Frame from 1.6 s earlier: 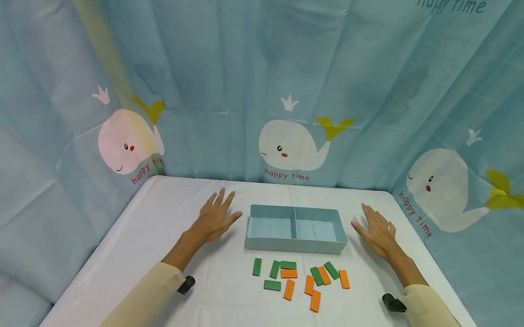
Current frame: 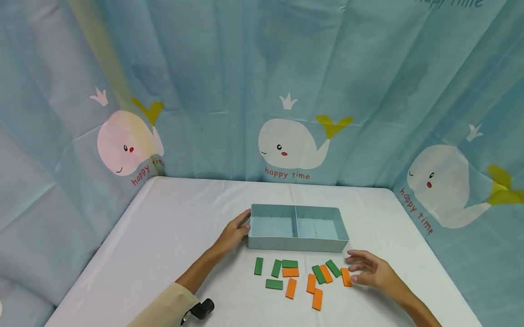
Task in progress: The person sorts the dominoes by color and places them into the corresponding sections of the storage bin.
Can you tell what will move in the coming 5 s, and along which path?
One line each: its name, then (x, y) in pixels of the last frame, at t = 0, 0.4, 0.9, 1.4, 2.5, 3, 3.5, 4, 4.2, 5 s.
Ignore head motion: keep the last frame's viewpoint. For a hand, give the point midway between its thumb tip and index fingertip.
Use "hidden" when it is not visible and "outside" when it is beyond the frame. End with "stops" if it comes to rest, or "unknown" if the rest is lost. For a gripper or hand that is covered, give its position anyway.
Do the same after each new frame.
orange domino: (346, 277) (346, 277) (346, 276) (342, 272) (316, 242) (303, 235) (292, 232) (282, 228) (280, 226) (270, 221)
right hand: (346, 267) (343, 274) (342, 274) (339, 269) (314, 241) (302, 234) (290, 231) (279, 228) (277, 226) (266, 219)

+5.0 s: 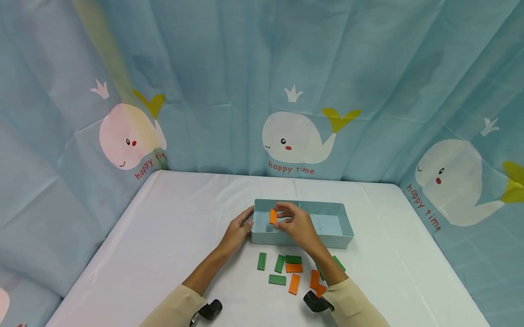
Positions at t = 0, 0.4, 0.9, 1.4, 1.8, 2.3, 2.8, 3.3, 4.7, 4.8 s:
orange domino: (273, 217) (270, 215) (270, 214) (264, 217) (262, 218) stops
right hand: (269, 215) (265, 213) (263, 212) (258, 215) (255, 215) (257, 214) (266, 215) (277, 220) (307, 249) (309, 250)

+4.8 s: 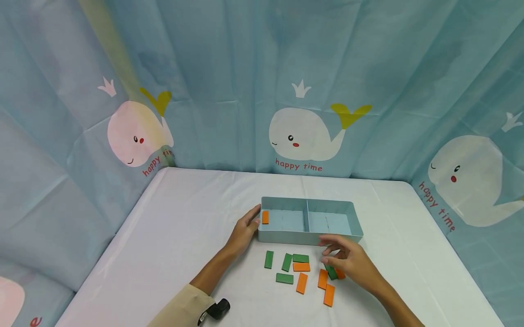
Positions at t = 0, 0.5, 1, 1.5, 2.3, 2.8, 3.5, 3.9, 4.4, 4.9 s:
orange domino: (340, 273) (340, 273) (340, 273) (338, 269) (337, 263) (333, 255) (323, 243) (319, 237) (311, 232) (303, 227)
right hand: (317, 250) (326, 257) (331, 262) (330, 267) (330, 262) (329, 254) (318, 243) (314, 237) (306, 233) (298, 228)

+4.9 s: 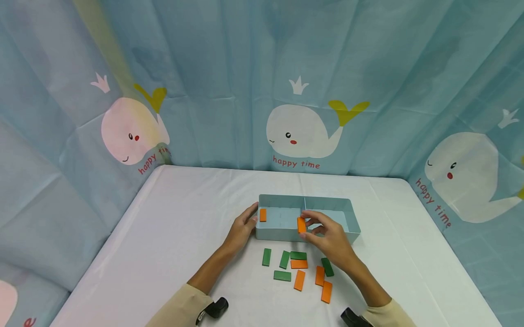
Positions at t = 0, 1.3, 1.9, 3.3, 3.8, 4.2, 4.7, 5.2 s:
orange domino: (301, 225) (285, 218) (282, 215) (273, 215) stops
right hand: (296, 226) (280, 218) (276, 213) (265, 212) (265, 211) (267, 208) (273, 208) (281, 214)

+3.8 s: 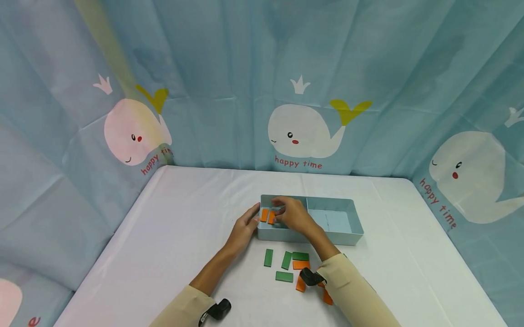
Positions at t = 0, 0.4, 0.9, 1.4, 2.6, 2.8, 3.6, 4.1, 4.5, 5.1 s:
right hand: (267, 212) (268, 208) (275, 209) (283, 215) (305, 241) (307, 248) (318, 271) (323, 284) (322, 292) (323, 293)

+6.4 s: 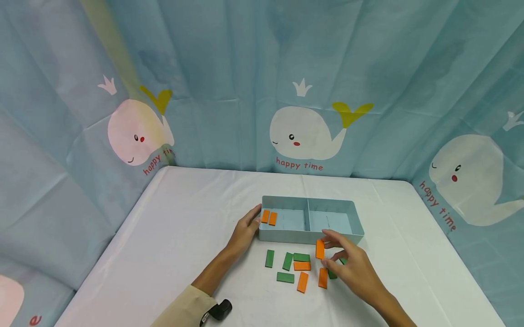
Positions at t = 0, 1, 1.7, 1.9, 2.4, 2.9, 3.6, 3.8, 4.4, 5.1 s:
orange domino: (320, 249) (303, 227) (293, 219) (291, 218) (286, 216) (282, 216) (281, 217) stops
right hand: (318, 249) (301, 226) (290, 217) (288, 215) (282, 213) (278, 213) (276, 213) (276, 213) (274, 212) (282, 215)

